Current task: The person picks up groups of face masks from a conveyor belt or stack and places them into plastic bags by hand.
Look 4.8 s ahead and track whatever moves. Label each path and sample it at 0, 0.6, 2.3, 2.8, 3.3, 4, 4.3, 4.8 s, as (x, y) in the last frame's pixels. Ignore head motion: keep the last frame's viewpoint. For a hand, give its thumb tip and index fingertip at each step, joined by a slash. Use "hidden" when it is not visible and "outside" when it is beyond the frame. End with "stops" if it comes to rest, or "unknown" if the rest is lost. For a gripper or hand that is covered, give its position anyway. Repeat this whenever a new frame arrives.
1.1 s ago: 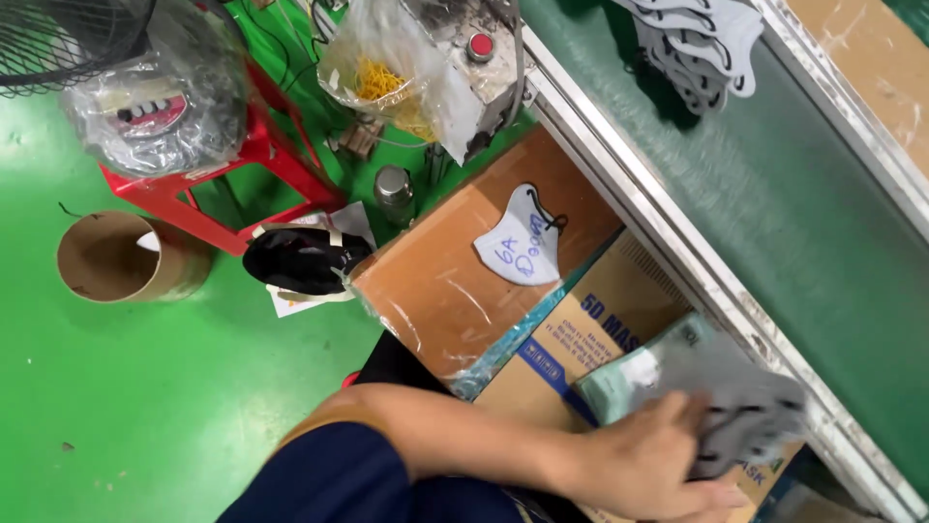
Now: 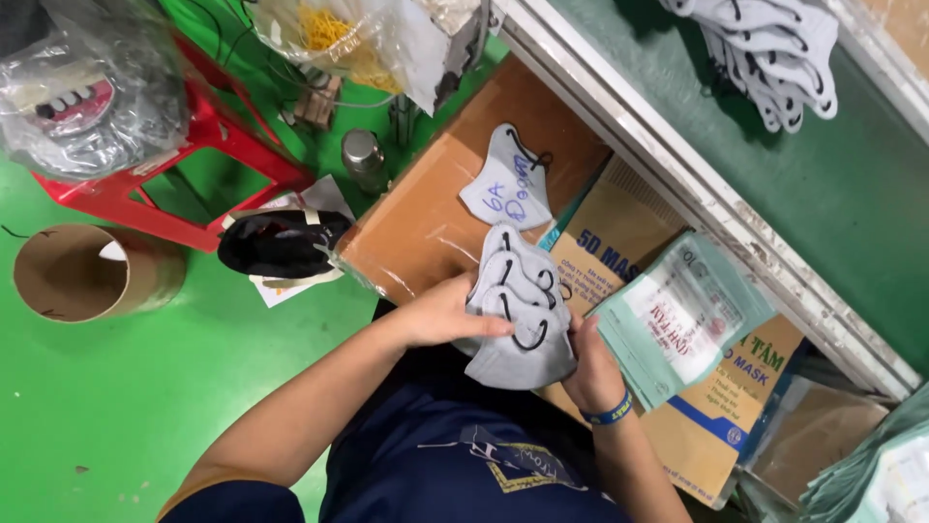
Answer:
bunch of grey face masks: (518, 312) (521, 312) (447, 381) (375, 276) (457, 335) (547, 399) (550, 402) (554, 400)
grey mask with blue handwriting: (508, 185) (508, 185) (508, 185) (578, 165) outside outside stops
mint-green printed plastic bag: (682, 315) (682, 315) (682, 315) (682, 315) (682, 315) (682, 315) (819, 395) (805, 438)
left hand: (507, 331)/(515, 284) (503, 333)/(511, 268) (418, 357)/(444, 327) (352, 290)/(375, 258) unknown
right hand: (596, 315)/(541, 300) (614, 302)/(541, 295) (499, 309)/(501, 280) (627, 194)/(628, 188) outside (614, 346)/(624, 335) (631, 325)/(639, 303) (641, 323)/(632, 306)

